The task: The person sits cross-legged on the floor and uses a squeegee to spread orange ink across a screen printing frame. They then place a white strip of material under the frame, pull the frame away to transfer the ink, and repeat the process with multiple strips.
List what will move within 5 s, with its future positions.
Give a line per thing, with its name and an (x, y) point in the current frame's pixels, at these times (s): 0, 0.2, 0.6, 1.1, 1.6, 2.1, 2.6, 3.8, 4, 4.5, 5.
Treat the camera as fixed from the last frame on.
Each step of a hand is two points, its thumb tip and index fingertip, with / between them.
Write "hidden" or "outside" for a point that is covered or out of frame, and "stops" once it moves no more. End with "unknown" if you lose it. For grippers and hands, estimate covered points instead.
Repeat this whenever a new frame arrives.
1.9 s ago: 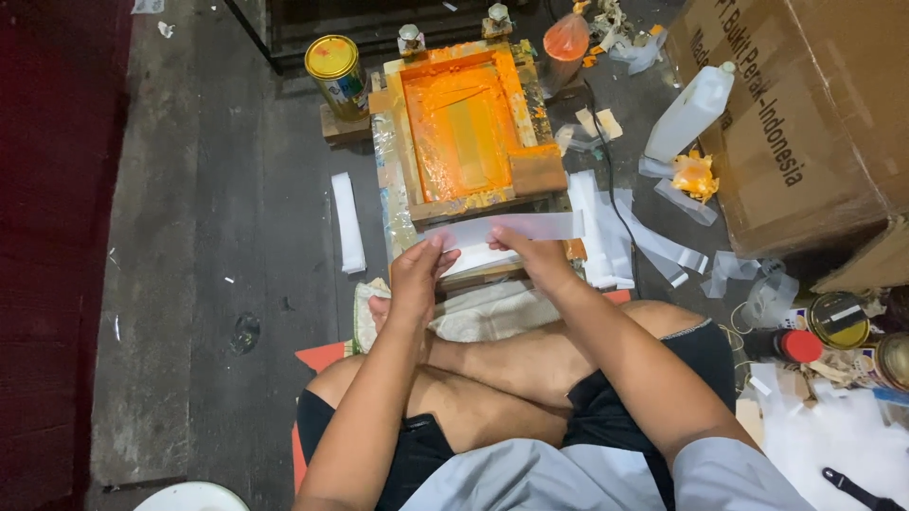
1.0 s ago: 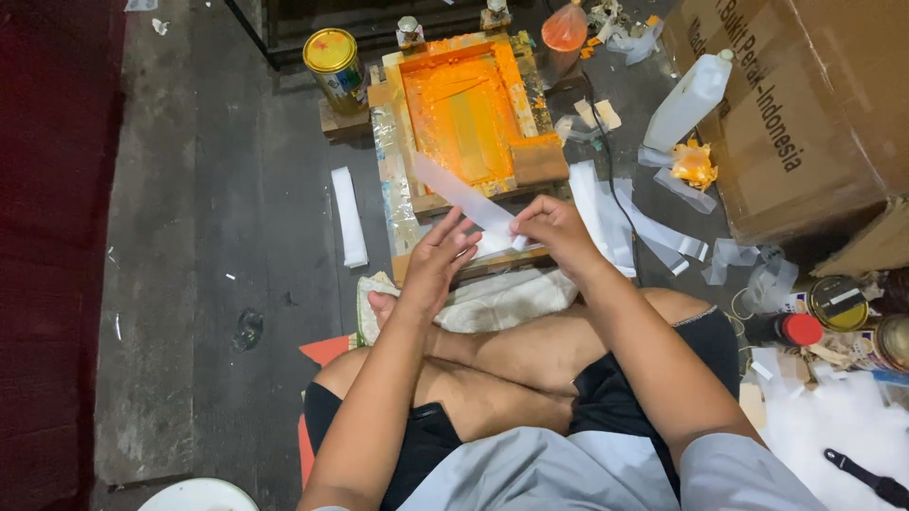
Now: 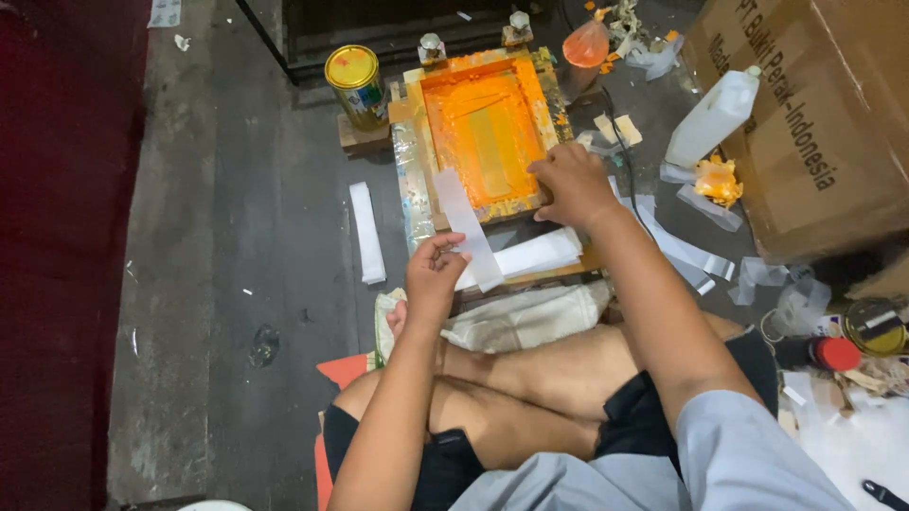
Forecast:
translucent white strip: (467, 230) (473, 236) (478, 235) (491, 232) (486, 190) (490, 173) (486, 168) hidden hidden hidden hidden
wooden screen printing frame with orange ink: (483, 138) (484, 135) (478, 123) (474, 87) (471, 65) (470, 62) (473, 69) (477, 129) (478, 135) stops
wooden squeegee: hidden hidden (562, 146) (560, 83) hidden hidden hidden (560, 150) (554, 166) (553, 179) (518, 139)
left hand: (468, 258)/(460, 239) (471, 259)/(466, 240) (477, 266)/(477, 247) (484, 245)/(486, 225) (478, 213)/(486, 191) (497, 228)/(501, 206) (491, 222)/(495, 197) (431, 229)/(395, 198) (461, 225)/(424, 190) (463, 230)/(424, 199) (456, 225)/(423, 195)
right hand: (537, 219)/(531, 172) (545, 211)/(534, 178) (540, 189)/(541, 160) (540, 120)/(540, 87) (538, 79)/(543, 47) (536, 77)/(544, 47) (536, 87)/(541, 51) (538, 196)/(547, 160) (541, 208)/(542, 169) (546, 212)/(531, 175) (528, 134)/(520, 135)

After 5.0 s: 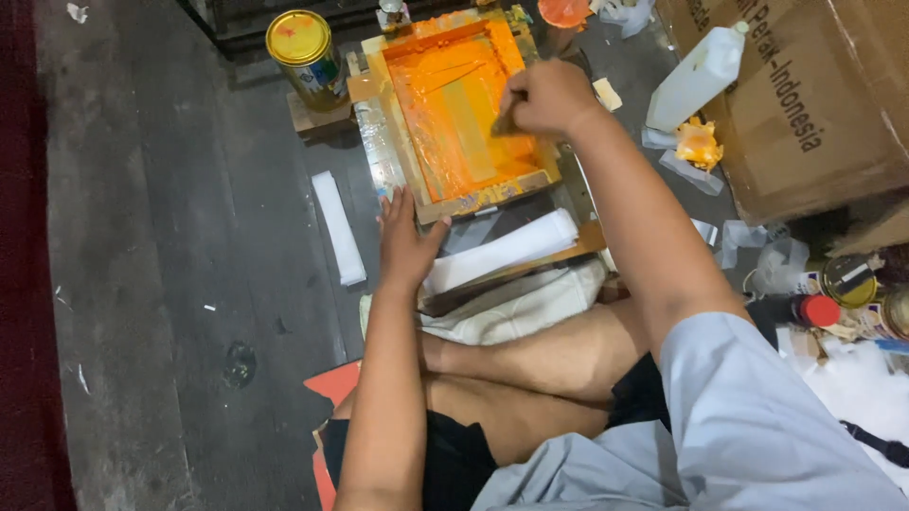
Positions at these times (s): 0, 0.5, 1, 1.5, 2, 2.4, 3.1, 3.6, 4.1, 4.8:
wooden squeegee: (510, 116) (441, 109) (475, 174) (448, 94) (452, 138) (470, 147) (447, 123) (465, 164) (442, 107) (470, 162)
right hand: (518, 109)/(508, 110) (456, 110)/(451, 117) (489, 189)/(487, 185) (456, 112)/(450, 98) (470, 156)/(461, 150) (484, 157)/(476, 155) (457, 140)/(455, 127) (481, 166)/(474, 166) (461, 118)/(451, 112) (484, 170)/(483, 167)

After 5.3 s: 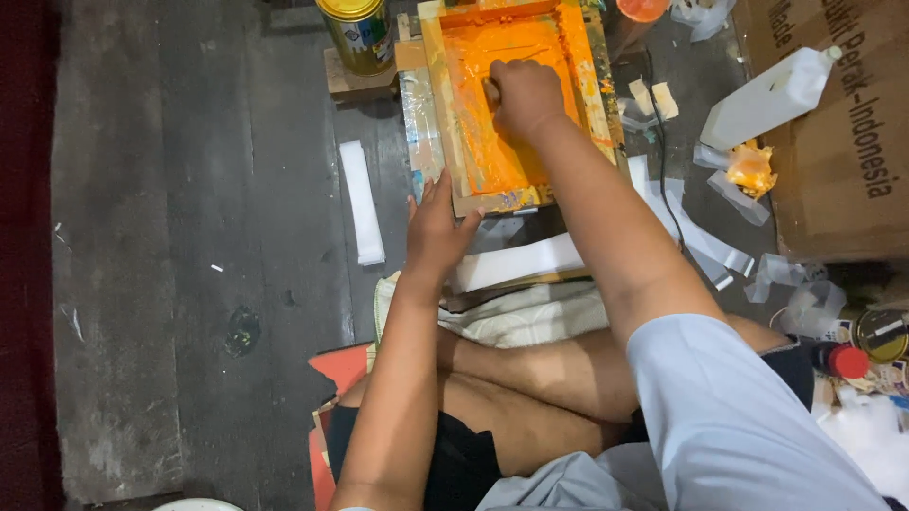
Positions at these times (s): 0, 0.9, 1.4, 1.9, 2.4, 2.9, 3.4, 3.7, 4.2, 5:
translucent white strip: hidden hidden hidden hidden hidden hidden (543, 161) (543, 161) (528, 167) (535, 265)
wooden screen printing frame with orange ink: (514, 102) (514, 102) (514, 102) (514, 102) (516, 102) (516, 100) (524, 81) (530, 68) (532, 53) (524, 97)
wooden squeegee: (493, 94) (498, 73) (517, 188) (623, 169) (594, 174) (586, 169) (612, 135) (626, 108) (626, 91) (599, 156)
left hand: (479, 208)/(445, 167) (486, 210)/(445, 174) (483, 213)/(444, 177) (480, 221)/(451, 183) (481, 219)/(451, 181) (462, 195)/(443, 176) (493, 222)/(458, 186) (538, 225)/(527, 196) (498, 231)/(517, 210) (459, 267)/(466, 260)
right hand: (496, 88)/(501, 98) (510, 90)/(504, 84) (530, 195)/(518, 185) (629, 191)/(611, 153) (586, 210)/(580, 162) (583, 196)/(580, 162) (596, 173)/(606, 146) (608, 147)/(646, 103) (611, 127)/(668, 83) (595, 191)/(609, 144)

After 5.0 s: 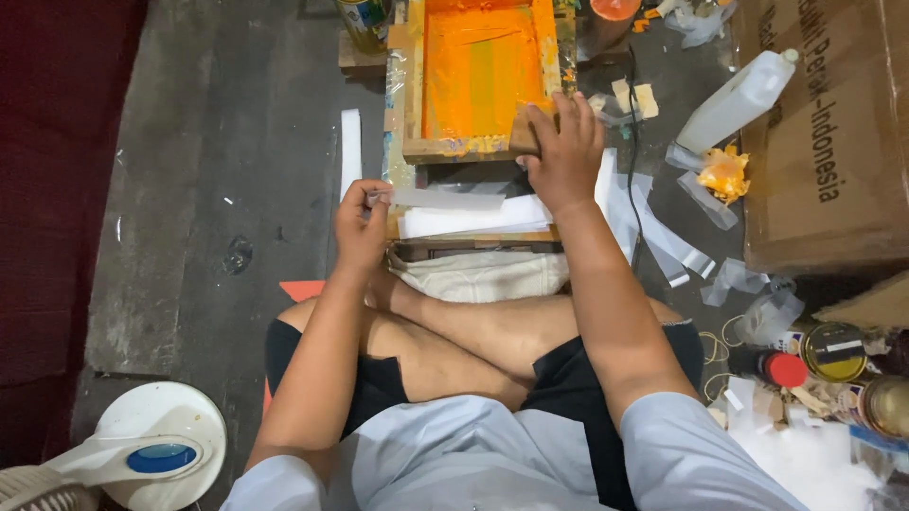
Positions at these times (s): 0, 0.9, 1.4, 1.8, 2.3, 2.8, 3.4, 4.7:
translucent white strip: (440, 199) (437, 190) (443, 177) (468, 205) (470, 197) (451, 172) (424, 165) (448, 145)
left hand: (382, 195)/(389, 191) (390, 194)/(389, 184) (393, 190)/(387, 179) (418, 214)/(409, 202) (423, 213)/(415, 200) (399, 189)/(391, 175) (435, 181)/(434, 150) (379, 151)/(393, 153)
right hand: (525, 156)/(530, 110) (494, 184)/(490, 161) (497, 176)/(493, 166) (449, 225)/(456, 214) (467, 194)/(478, 190) (515, 159)/(510, 150) (497, 158)/(493, 145) (523, 137)/(518, 127)

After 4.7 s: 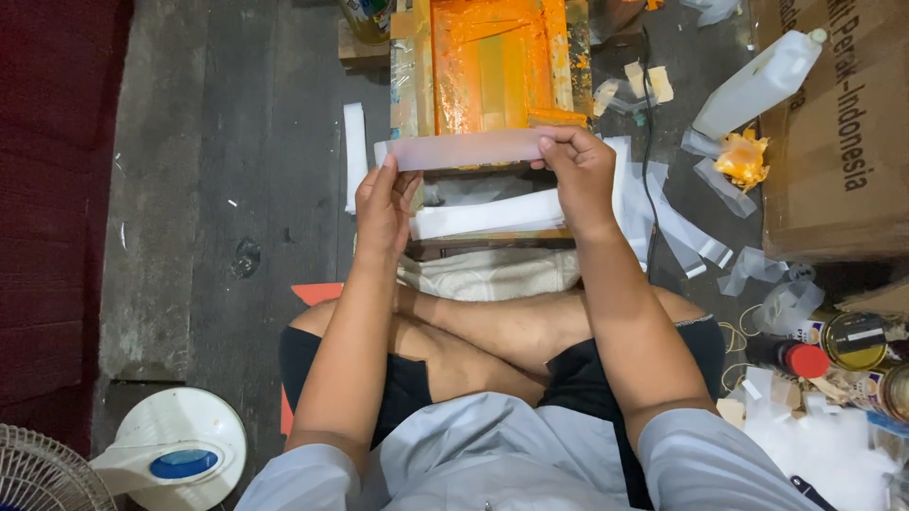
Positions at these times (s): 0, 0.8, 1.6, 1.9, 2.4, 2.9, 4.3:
translucent white strip: (463, 149) (471, 149) (462, 152) (392, 128) (365, 130) (365, 153) (327, 143)
left hand: (390, 156)/(404, 157) (400, 162)/(396, 165) (377, 186)/(371, 178) (324, 187)/(316, 171) (339, 195)/(337, 188) (350, 194)/(347, 195) (363, 177)/(329, 156)
right hand: (542, 138)/(536, 126) (547, 136)/(547, 128) (530, 146)/(528, 139) (409, 93)/(399, 85) (330, 71)/(317, 76) (348, 116)/(331, 113) (423, 184)/(406, 152)

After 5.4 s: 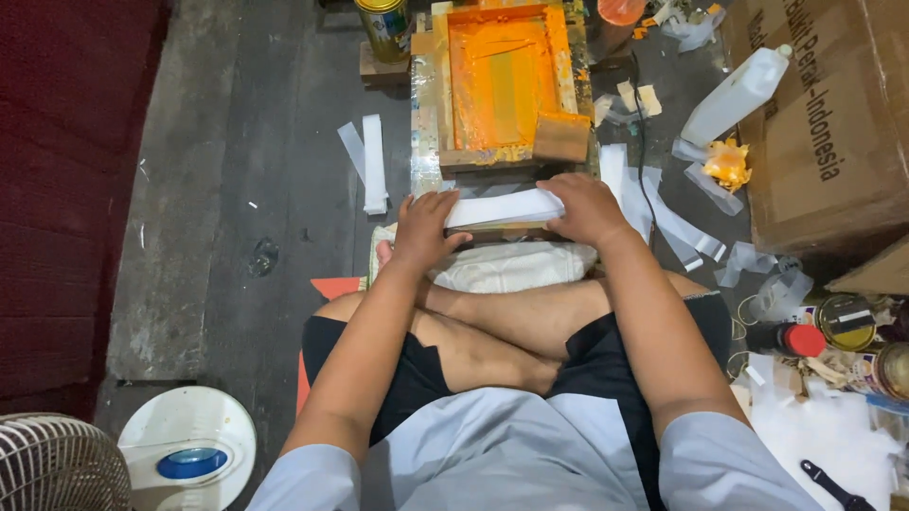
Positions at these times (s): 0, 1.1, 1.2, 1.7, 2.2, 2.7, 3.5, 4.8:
stack of white strips: (501, 207) (498, 214) (497, 213) (491, 214) (497, 211) (519, 201) stops
translucent white strip: hidden hidden hidden hidden hidden (501, 187) (524, 140) (528, 133)
left hand: (466, 237)/(457, 194) (458, 232)/(452, 204) (457, 230)/(451, 202) (455, 227)/(454, 200) (457, 228)/(455, 201) (462, 204)/(449, 179) (471, 157)/(456, 135) (450, 132)/(452, 131)
right hand: (551, 223)/(539, 186) (549, 223)/(544, 194) (546, 222)/(541, 196) (533, 226)/(531, 199) (538, 218)/(533, 198) (543, 196)/(538, 174) (576, 143)/(579, 117) (592, 139)/(594, 114)

